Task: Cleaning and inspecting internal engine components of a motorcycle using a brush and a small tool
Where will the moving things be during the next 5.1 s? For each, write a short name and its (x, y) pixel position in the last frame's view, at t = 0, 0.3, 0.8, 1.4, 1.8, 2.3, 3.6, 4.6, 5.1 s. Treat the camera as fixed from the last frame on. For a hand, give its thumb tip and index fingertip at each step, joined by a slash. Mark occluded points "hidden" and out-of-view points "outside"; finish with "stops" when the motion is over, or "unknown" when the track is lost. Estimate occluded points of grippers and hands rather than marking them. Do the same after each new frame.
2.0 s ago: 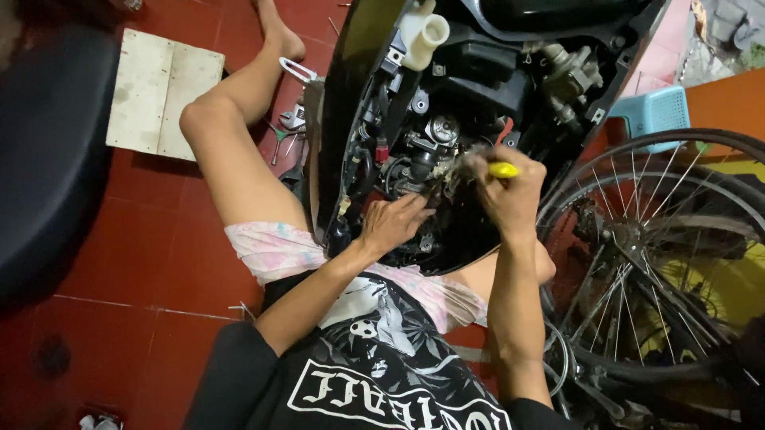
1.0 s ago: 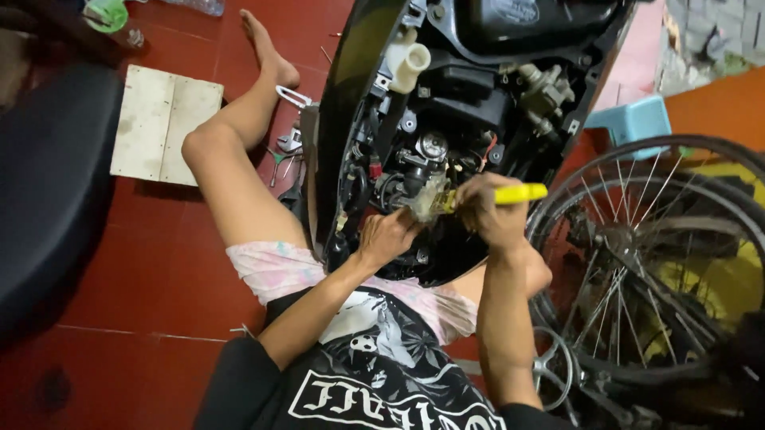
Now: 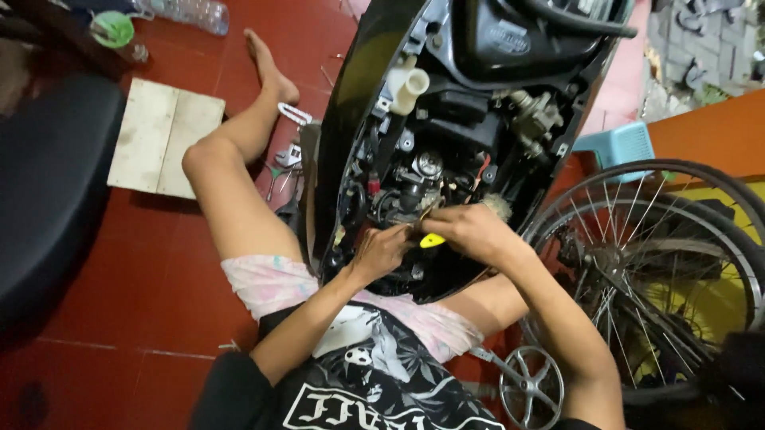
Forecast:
yellow-handled brush: (464, 223) (464, 219) (466, 228) (468, 243) (465, 238) (468, 242) (473, 238) (463, 243) (478, 234)
left hand: (407, 235)/(411, 240) (396, 238)/(419, 230) (409, 241)/(411, 233) (414, 237)/(407, 239) (410, 237)/(407, 241) (408, 244)/(408, 239) (407, 244)/(418, 224) stops
right hand: (446, 231)/(426, 228) (441, 221)/(430, 222) (448, 231)/(436, 216) (443, 241)/(440, 226) (441, 242)/(431, 226) (435, 242)/(429, 231) (432, 230)/(431, 232) (440, 232)/(443, 223) (437, 229)/(434, 225)

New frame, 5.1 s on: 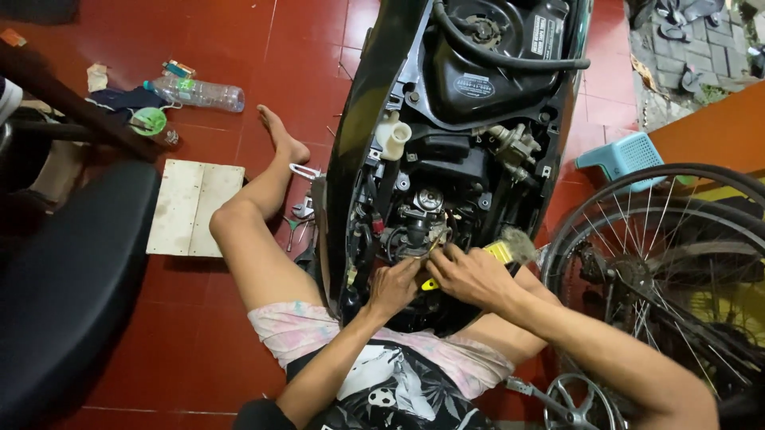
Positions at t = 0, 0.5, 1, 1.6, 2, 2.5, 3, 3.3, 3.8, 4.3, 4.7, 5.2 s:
yellow-handled brush: (480, 262) (477, 259) (465, 273) (456, 286) (457, 288) (458, 288) (456, 289) (454, 290) (451, 287) (452, 286) (454, 285) (463, 266)
right hand: (441, 262)/(438, 259) (449, 263)/(458, 261) (444, 272)/(439, 254) (424, 275)/(426, 268) (431, 276)/(427, 267) (434, 278)/(434, 275) (439, 275)/(435, 273) (436, 275)/(432, 273) (433, 269)/(429, 266) (433, 270)/(437, 268) (434, 265)/(433, 269) (461, 258)/(447, 265)

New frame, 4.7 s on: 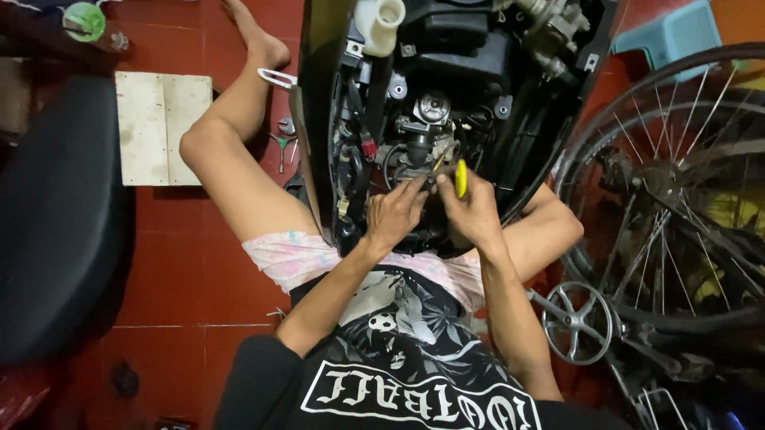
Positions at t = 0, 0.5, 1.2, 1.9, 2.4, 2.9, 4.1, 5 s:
yellow-handled brush: (461, 203) (473, 184) (481, 167) (445, 194) (440, 203) (443, 189) (438, 195) (438, 195)
left hand: (421, 191)/(425, 176) (418, 190)/(429, 179) (420, 193)/(426, 178) (404, 178)/(407, 171) (392, 186)/(399, 174) (392, 170)/(390, 158) (402, 160)/(408, 133) (391, 179)/(397, 161)
right hand: (438, 181)/(437, 185) (472, 175)/(454, 183) (482, 145)/(476, 160) (421, 173)/(418, 162) (405, 187)/(405, 174) (412, 172)/(412, 169) (406, 177)/(405, 166) (405, 183)/(406, 171)

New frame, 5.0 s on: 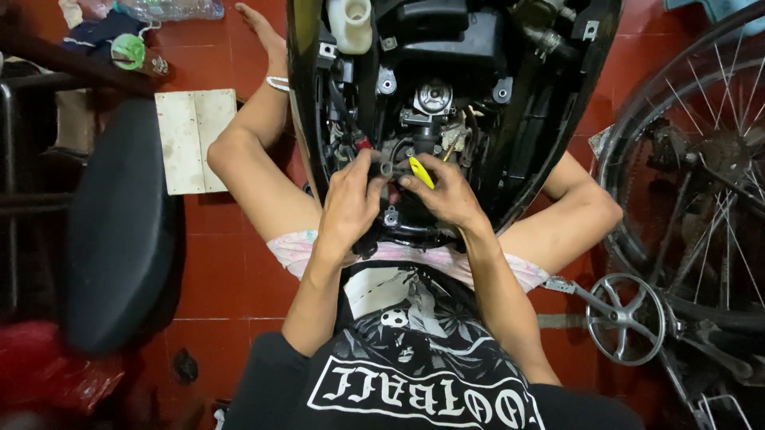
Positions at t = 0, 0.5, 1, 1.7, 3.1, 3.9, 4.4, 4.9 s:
yellow-handled brush: (436, 195) (441, 200) (443, 202) (438, 199) (429, 210) (436, 194) (429, 201) (431, 206)
black spark plug cap with cable: (388, 171) (373, 177) (371, 186) (380, 183) (380, 201) (373, 194) (367, 204) (365, 203)
left hand: (381, 182)/(385, 164) (369, 174)/(377, 159) (370, 187)/(381, 170) (377, 182)/(388, 173) (399, 204)/(392, 193) (378, 191)/(376, 182) (379, 204)/(381, 195) (378, 197)/(381, 193)
right hand: (402, 185)/(403, 172) (401, 189)/(400, 176) (406, 192)/(406, 179) (399, 192)/(410, 186) (396, 206)/(407, 198) (403, 190)/(399, 178) (400, 201)/(398, 193) (397, 200)/(392, 191)

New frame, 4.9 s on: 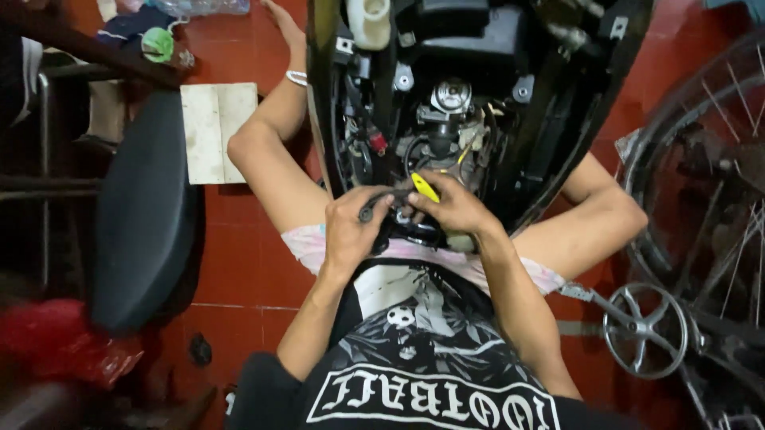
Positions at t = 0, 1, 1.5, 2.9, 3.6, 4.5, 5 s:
left hand: (388, 199)/(392, 194) (390, 204)/(393, 200) (386, 202)/(392, 206) (373, 195)/(400, 212) (382, 198)/(402, 211) (393, 193)/(393, 205) (395, 186)/(391, 210)
right hand: (408, 201)/(403, 192) (411, 201)/(411, 192) (420, 204)/(414, 194) (425, 195)/(418, 186) (418, 206)/(416, 196) (411, 203)/(412, 194) (415, 198)/(414, 192)

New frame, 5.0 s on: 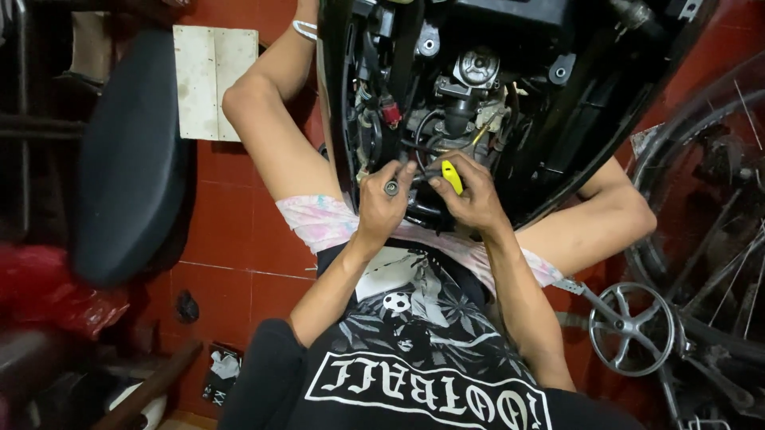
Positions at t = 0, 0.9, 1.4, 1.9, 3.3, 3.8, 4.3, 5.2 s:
left hand: (413, 162)/(406, 187) (402, 165)/(411, 188) (412, 166)/(409, 185) (418, 165)/(418, 183) (388, 163)/(398, 190) (403, 162)/(406, 185) stops
right hand: (432, 176)/(431, 170) (434, 181)/(431, 172) (430, 182)/(436, 178) (437, 174)/(444, 179) (439, 181)/(434, 167) (434, 192)/(433, 178) (429, 192)/(429, 181) (434, 191)/(436, 180)

